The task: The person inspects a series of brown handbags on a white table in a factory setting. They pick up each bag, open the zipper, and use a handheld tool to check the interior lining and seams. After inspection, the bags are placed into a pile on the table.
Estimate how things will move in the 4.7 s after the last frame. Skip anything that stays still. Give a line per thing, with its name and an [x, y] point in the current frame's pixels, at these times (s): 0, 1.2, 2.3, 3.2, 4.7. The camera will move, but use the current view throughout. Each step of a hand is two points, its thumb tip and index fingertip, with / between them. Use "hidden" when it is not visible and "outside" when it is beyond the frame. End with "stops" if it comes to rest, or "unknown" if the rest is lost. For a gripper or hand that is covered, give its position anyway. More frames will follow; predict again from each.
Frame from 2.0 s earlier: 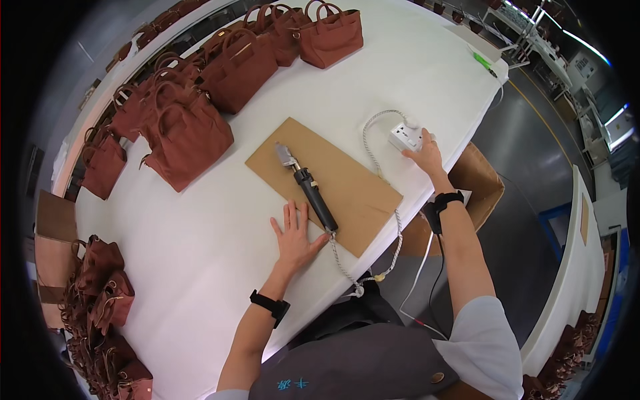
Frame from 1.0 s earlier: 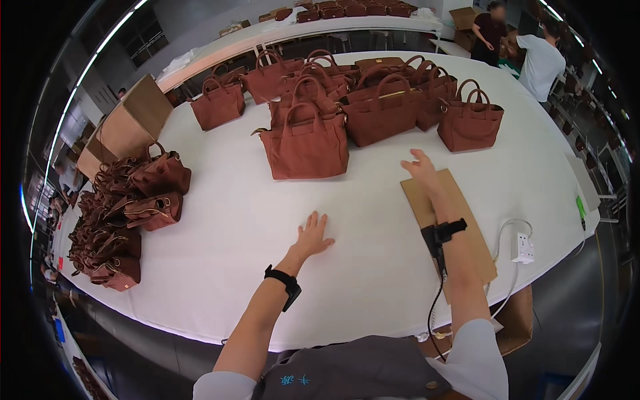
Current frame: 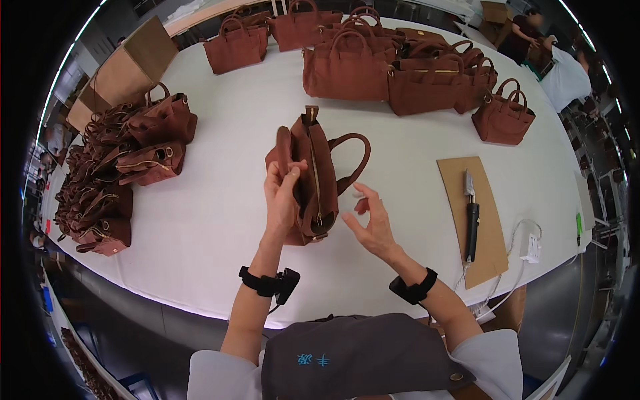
brown leather handbag: [303, 185] [307, 175] [306, 185] [307, 217] [317, 241]
brown leather handbag: [427, 88] [427, 88] [427, 88] [427, 88] [355, 119]
left hand: [296, 168]/[297, 167] [308, 253]/[288, 216] [281, 237]/[281, 223] [263, 269]/[271, 258] [277, 91]/[266, 67]
right hand: [344, 216]/[353, 188] [304, 230]/[309, 220] [297, 238]/[295, 236] [413, 200]/[412, 201] [351, 30]/[349, 45]

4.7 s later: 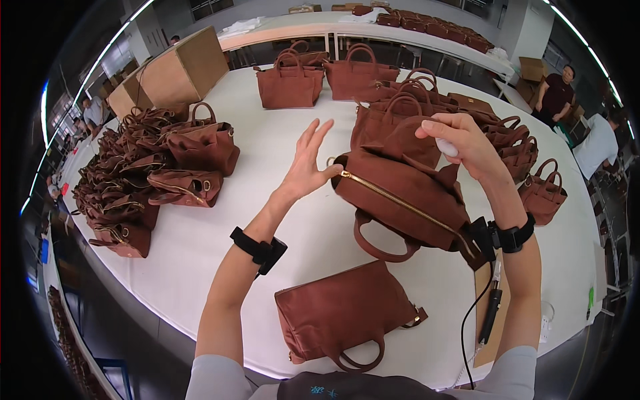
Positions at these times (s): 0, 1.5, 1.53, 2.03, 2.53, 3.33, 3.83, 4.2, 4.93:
brown leather handbag: [405, 198] [371, 218] [370, 217] [365, 212] [311, 221] stops
brown leather handbag: [392, 130] [392, 130] [392, 130] [392, 130] [392, 130] [379, 155] [384, 151] [383, 170] [383, 170]
brown leather handbag: [402, 105] [402, 105] [402, 105] [402, 105] [402, 105] [396, 131] [382, 124] [391, 143] [399, 146]
left hand: [336, 160]/[328, 129] [345, 208]/[344, 208] [345, 208]/[343, 207] [293, 219]/[291, 219] [281, 223]/[285, 219] [413, 112]/[396, 119] [369, 115]/[375, 106] [370, 129]/[379, 109] [353, 126]/[349, 130]
right hand: [429, 118]/[423, 133] [359, 210]/[357, 203] [362, 207]/[360, 202] [453, 200]/[451, 201] [443, 145]/[459, 141] [412, 139]/[409, 134] [392, 159]/[389, 156] [425, 144]/[422, 144] [374, 141]/[372, 141]

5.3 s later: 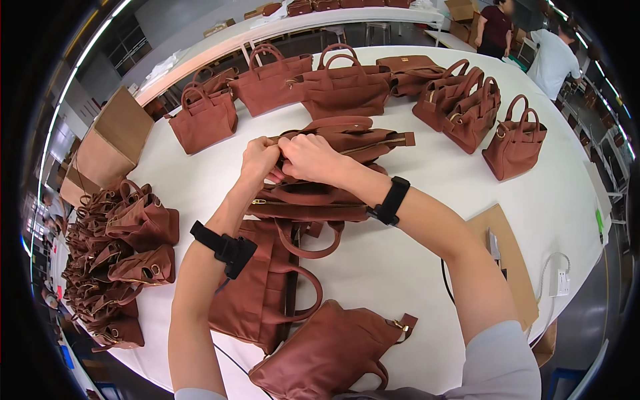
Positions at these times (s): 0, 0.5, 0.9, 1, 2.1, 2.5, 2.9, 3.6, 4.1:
brown leather handbag: [310, 203] [310, 203] [310, 203] [310, 203] [310, 203] [305, 207] [323, 208] [299, 191] [319, 173]
brown leather handbag: [338, 150] [335, 145] [336, 142] [330, 142] [333, 136] [329, 146] [329, 146] [329, 146] [332, 121]
left hand: [276, 146]/[278, 150] [271, 140]/[272, 143] [285, 133]/[273, 136] [285, 138]/[274, 141] [282, 138]/[281, 145] [258, 195]/[253, 183] [271, 176]/[262, 182] [238, 168]/[235, 176] [254, 146]/[264, 153]
right hand: [288, 164]/[291, 152] [296, 139]/[296, 132] [301, 130]/[299, 128] [297, 134]/[295, 132] [411, 124]/[411, 125] [311, 216]/[317, 223] [271, 195]/[279, 190] [426, 166]/[425, 160] [360, 116]/[358, 105]

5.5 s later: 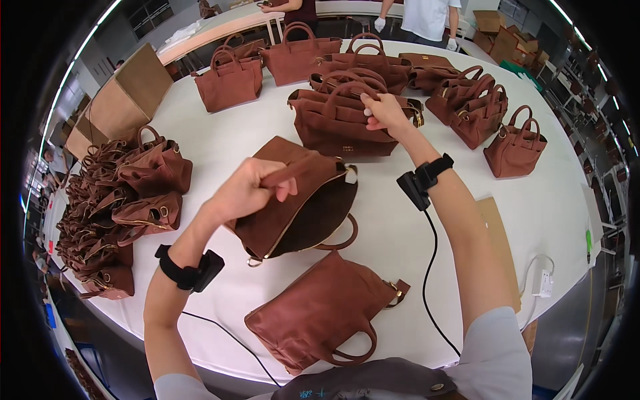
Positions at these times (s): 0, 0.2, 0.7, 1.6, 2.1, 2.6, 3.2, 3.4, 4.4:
brown leather handbag: [320, 310] [320, 310] [320, 310] [320, 310] [349, 296] [346, 308] [335, 299] [338, 303] [333, 308]
brown leather handbag: [292, 202] [308, 177] [330, 178] stops
brown leather handbag: [345, 124] [341, 105] [340, 126] stops
left hand: [268, 195]/[282, 198] [260, 131]/[250, 133] [279, 169]/[271, 127] [351, 331]/[361, 306] [371, 338]/[368, 324] [295, 346]/[277, 330] [324, 293]/[321, 288] [319, 291]/[318, 286] [320, 309]/[318, 297]
right hand: [359, 96]/[363, 107] [352, 70]/[356, 76] [367, 104]/[370, 101] [393, 302]/[401, 287] [408, 302]/[408, 291] [346, 349]/[351, 339] [385, 328]/[388, 328] [363, 319]/[358, 315] [351, 306]/[350, 294]

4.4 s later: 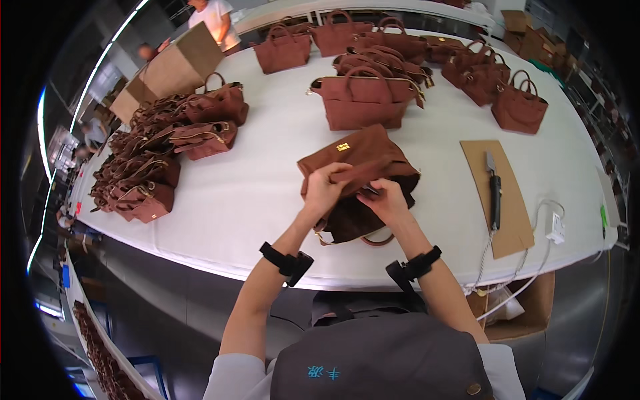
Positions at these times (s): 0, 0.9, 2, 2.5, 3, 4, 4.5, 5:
brown leather handbag: [358, 180] [368, 183] [374, 177] [383, 176] [384, 173] [400, 179] [402, 183] [403, 187]
black-handled corded heating tool: [495, 190] [495, 190] [495, 190] [495, 190] [495, 190] [482, 208] [426, 222] [406, 220]
left hand: [348, 177]/[347, 168] [350, 177]/[350, 158] [342, 195]/[338, 168] [336, 175]/[344, 163] [330, 166]/[340, 156] [344, 176]/[350, 167] [346, 178]/[353, 168] [346, 181]/[355, 171]
right hand: [373, 184]/[373, 176] [387, 160]/[379, 157] [341, 181]/[333, 178] [335, 200]/[337, 195] [382, 201]/[383, 184] [481, 236]/[480, 224] [437, 251]/[444, 226] [414, 248]/[417, 221]

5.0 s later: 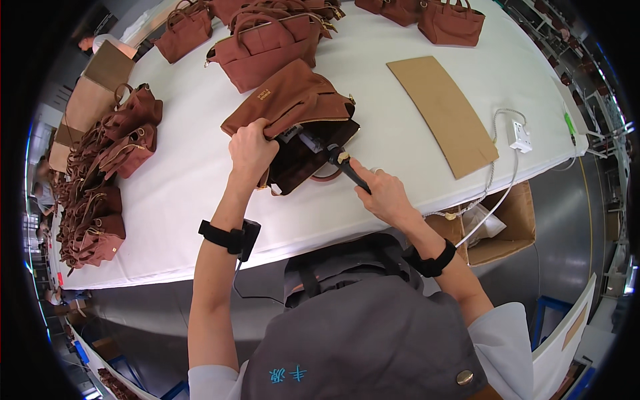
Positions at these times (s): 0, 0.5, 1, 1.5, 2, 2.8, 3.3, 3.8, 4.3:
brown leather handbag: [293, 124] [292, 125] [272, 126] [158, 174] [108, 203] [101, 183] [101, 183] [98, 197] [113, 160]
black-handled corded heating tool: [342, 160] [340, 161] [350, 149] [366, 154] [415, 94] [449, 114] [462, 120] stops
left hand: [262, 139]/[269, 125] [261, 137]/[267, 125] [265, 138]/[269, 125] [188, 166]/[189, 165] [131, 206]/[129, 206] [154, 131]/[160, 138] [154, 218]/[159, 221] [119, 227]/[120, 229] [97, 150]/[99, 154]
right hand: [360, 188]/[354, 158] [358, 189]/[353, 159] [367, 179]/[364, 150] [416, 184]/[402, 154] [439, 133]/[436, 134] [451, 138]/[456, 141] [463, 139]/[464, 142] [466, 139]/[465, 144] [463, 142]/[462, 148]

